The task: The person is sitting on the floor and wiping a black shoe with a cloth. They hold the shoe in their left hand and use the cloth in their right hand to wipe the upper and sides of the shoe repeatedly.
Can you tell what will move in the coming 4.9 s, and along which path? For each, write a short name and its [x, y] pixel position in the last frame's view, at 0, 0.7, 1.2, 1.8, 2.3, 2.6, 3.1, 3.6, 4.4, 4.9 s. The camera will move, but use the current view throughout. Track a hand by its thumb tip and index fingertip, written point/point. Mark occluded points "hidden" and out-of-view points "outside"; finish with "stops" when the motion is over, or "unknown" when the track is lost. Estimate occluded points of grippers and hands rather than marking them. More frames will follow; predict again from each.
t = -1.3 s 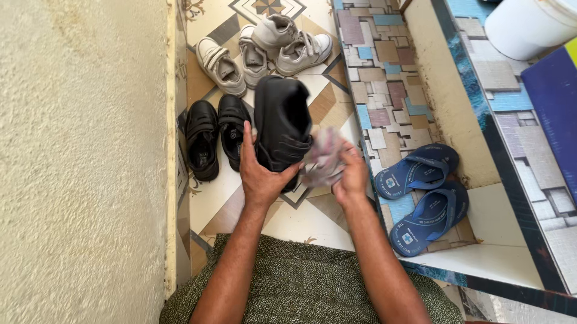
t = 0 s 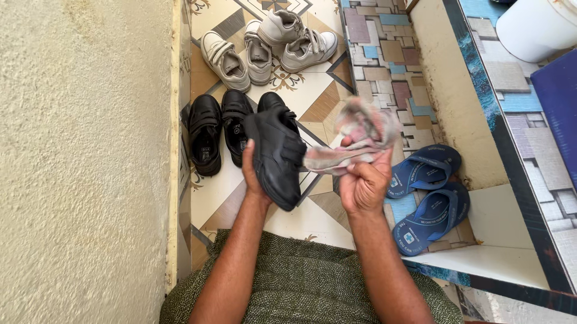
black strap shoe: [276, 157] [287, 174] [292, 176] [269, 132] [311, 148] [297, 150] [294, 166] [292, 171] [290, 164] [278, 153]
grey and pink cloth: [359, 138] [294, 140] [300, 113] [320, 167] [341, 151] [334, 149] [295, 125] [292, 134] [311, 156] [304, 171]
left hand: [251, 141]/[279, 134] [272, 146]/[285, 145] [275, 146]/[288, 147] [265, 149]/[256, 139] [282, 155]/[290, 141] [281, 164]/[289, 142] [295, 172]/[298, 153] [286, 164]/[287, 152] [283, 160]/[295, 151] [271, 147]/[287, 136]
right hand: [351, 163]/[377, 124] [297, 148]/[305, 136] [303, 154]/[288, 125] [341, 156]/[322, 151] [321, 171]/[335, 138] [319, 163]/[335, 143] [304, 130]/[300, 111] [304, 149]/[300, 131] [301, 112]/[301, 99] [285, 197]/[297, 172]

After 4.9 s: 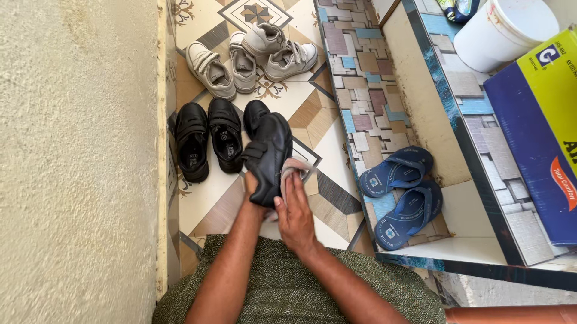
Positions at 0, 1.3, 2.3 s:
grey and pink cloth: [294, 173] [275, 159] [283, 147]
left hand: [262, 152]/[276, 142] [260, 151]/[272, 140] [268, 164]/[266, 151]
right hand: [277, 197]/[287, 174] [273, 184]/[280, 160] [286, 174]/[290, 154]

